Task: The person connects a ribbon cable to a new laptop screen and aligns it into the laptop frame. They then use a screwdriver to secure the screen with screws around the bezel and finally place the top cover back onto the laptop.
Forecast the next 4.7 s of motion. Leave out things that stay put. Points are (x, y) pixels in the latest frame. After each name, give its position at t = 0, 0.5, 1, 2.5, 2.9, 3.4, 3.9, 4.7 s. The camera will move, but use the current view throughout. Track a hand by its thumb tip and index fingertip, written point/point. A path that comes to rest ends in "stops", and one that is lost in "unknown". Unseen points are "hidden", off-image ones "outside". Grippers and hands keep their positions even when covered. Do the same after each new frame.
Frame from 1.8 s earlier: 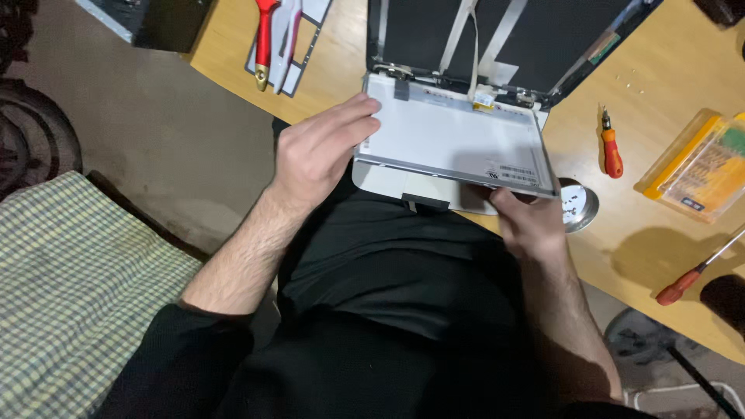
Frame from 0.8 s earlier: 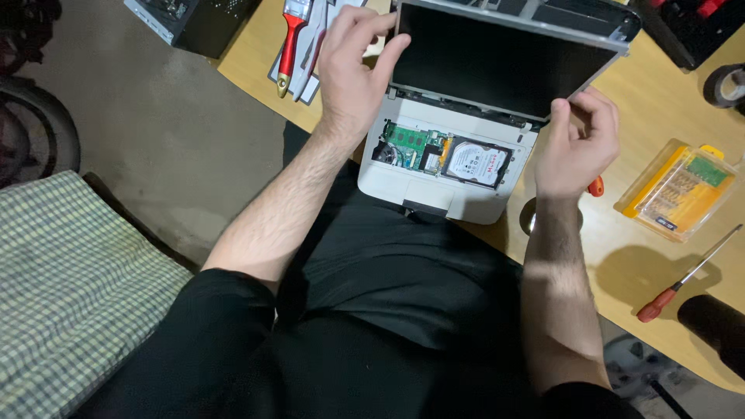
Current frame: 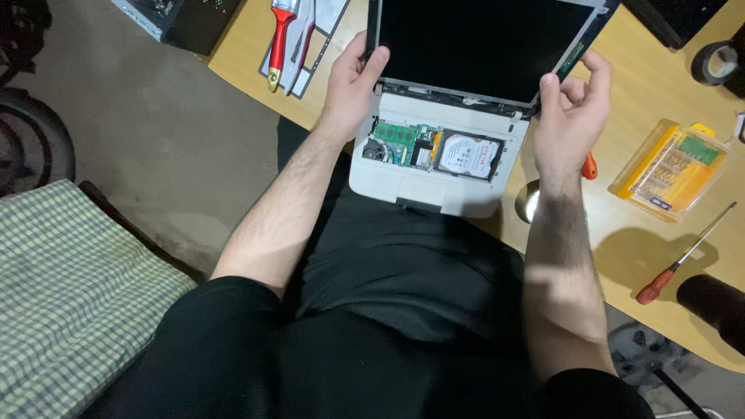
laptop screen panel: (477, 42) (443, 103) (439, 125) (431, 125) (441, 125) stops
small white opened laptop: (449, 116) (429, 183) (425, 192) (424, 185) (433, 182) (436, 184) (439, 181) (427, 182)
orange precision screwdriver: (589, 165) (589, 165) (589, 165) (589, 165) (589, 165) (589, 165) (589, 165) (623, 149)
left hand: (385, 55)/(391, 38) (369, 119)/(376, 111) (364, 157)/(362, 112) (361, 158)/(380, 78) (363, 158)/(380, 73) (368, 164)/(384, 76) (371, 163)/(386, 74) (356, 147)/(358, 119)
right hand: (552, 80)/(574, 59) (515, 137)/(532, 110) (488, 167)/(516, 130) (457, 176)/(460, 100) (516, 160)/(545, 98) (499, 181)/(518, 100) (497, 182)/(523, 103) (619, 159)/(621, 146)

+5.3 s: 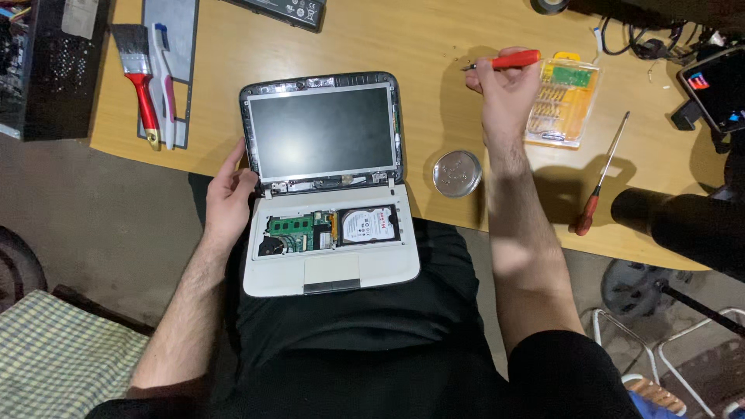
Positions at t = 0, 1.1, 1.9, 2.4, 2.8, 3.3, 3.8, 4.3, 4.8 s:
orange precision screwdriver: (505, 61) (502, 71) (390, 175) (387, 176) (384, 181) (388, 207) (451, 242) (433, 249) (454, 195)
left hand: (250, 179)/(241, 147) (250, 178)/(241, 146) (325, 222)/(330, 212) (322, 222)/(326, 215) (320, 221)/(323, 216) (326, 222)/(328, 221) (399, 234)/(398, 234) (393, 241)/(381, 245) (402, 252)/(389, 243)
right hand: (483, 63)/(503, 59) (481, 62)/(500, 73) (375, 186)/(382, 178) (371, 184)/(379, 177) (366, 188)/(378, 181) (355, 213)/(385, 201) (411, 236)/(412, 229) (406, 248)/(403, 247) (428, 200)/(426, 194)

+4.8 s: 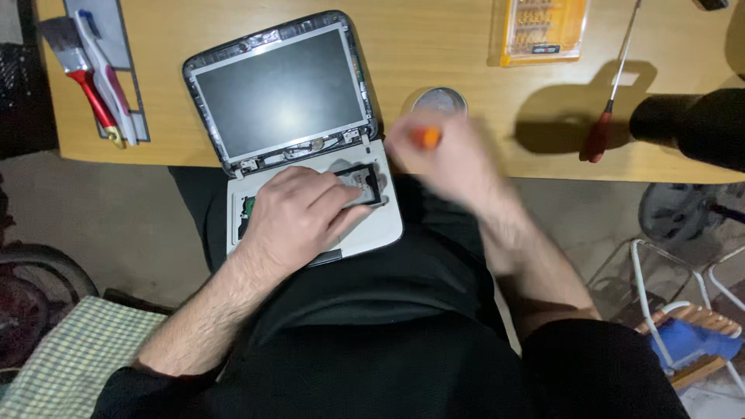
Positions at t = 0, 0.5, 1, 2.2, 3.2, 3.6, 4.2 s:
orange precision screwdriver: (426, 137) outside (504, 85) (488, 102) (386, 170) (414, 189) (416, 219)
left hand: (370, 210)/(355, 203) (321, 228)/(314, 218) (363, 249)/(356, 240) (368, 243)/(364, 238) (339, 214)/(340, 209) (334, 213)/(334, 207) (340, 213)/(342, 209)
right hand: (396, 148)/(394, 141) outside (473, 93)/(483, 85) (468, 102)/(489, 100) (388, 164)/(388, 168) (398, 189)/(421, 177) (387, 212)/(426, 208)

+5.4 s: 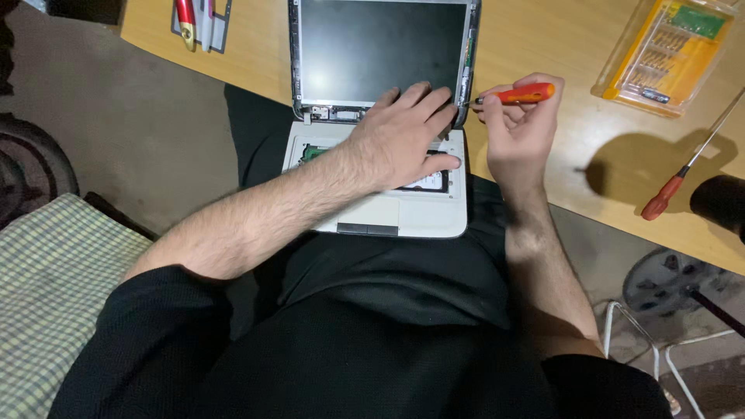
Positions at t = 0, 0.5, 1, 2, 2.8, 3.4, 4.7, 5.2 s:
orange precision screwdriver: (516, 95) (507, 93) (504, 93) (475, 92) (470, 101) stops
right hand: (495, 102)/(516, 92) (487, 95)/(510, 92) (485, 97)/(508, 94) (475, 93)/(499, 94) (468, 90)/(507, 108) (474, 111)/(489, 97) (468, 90)/(510, 103) (480, 106)/(494, 108)

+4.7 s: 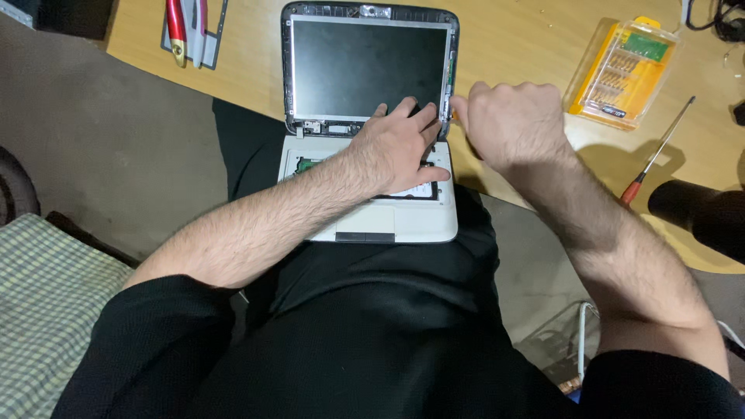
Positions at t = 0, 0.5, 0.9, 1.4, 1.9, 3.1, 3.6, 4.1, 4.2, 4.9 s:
orange precision screwdriver: (454, 115) (453, 115) (478, 105) (563, 154) (541, 147) (563, 143) (499, 151) (500, 163) (503, 172) (509, 195)
left hand: (451, 181)/(438, 128) (449, 178)/(436, 131) (451, 178)/(440, 128) (349, 119)/(355, 108) (279, 103)/(271, 89) (374, 133)/(379, 124) (454, 189)/(468, 163) (438, 187)/(443, 183) (437, 189)/(440, 184) (433, 191)/(434, 191)
right hand: (452, 105)/(490, 117) (464, 119)/(475, 122) (474, 109)/(485, 103) (562, 152)/(565, 150) (523, 148)/(549, 145) (554, 138)/(565, 141) (500, 156)/(496, 145) (491, 168)/(501, 157) (487, 177)/(505, 165) (469, 195)/(506, 189)

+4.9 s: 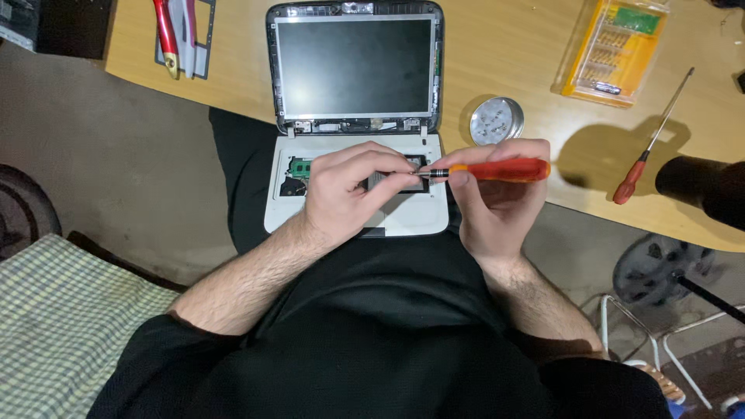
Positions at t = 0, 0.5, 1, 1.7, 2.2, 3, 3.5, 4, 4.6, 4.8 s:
laptop screen panel: (355, 66) (355, 66) (355, 66) (355, 75) (365, 77) stops
small white opened laptop: (356, 127) (356, 127) (356, 127) (370, 131) (383, 140) (384, 140) (384, 140) (383, 140) (387, 137) (387, 135)
orange precision screwdriver: (489, 171) (487, 177) (491, 168) outside outside outside outside outside (268, 0) outside
left hand: (414, 175)/(415, 174) (414, 178)/(413, 176) (396, 184)/(386, 161) (278, 44)/(267, 15) (283, 51)/(273, 36) (283, 53)/(267, 54) (283, 52)/(269, 56) (281, 53)/(267, 58) (290, 72)/(279, 46) (290, 71)/(279, 43)
right hand: (448, 174)/(486, 165) (443, 173)/(483, 168) (456, 164)/(498, 162) (296, 7)/outside (268, 7)/outside (272, 9)/outside (273, 6)/outside (267, 9)/outside (264, 16)/(270, 10) (264, 23)/(255, 4)

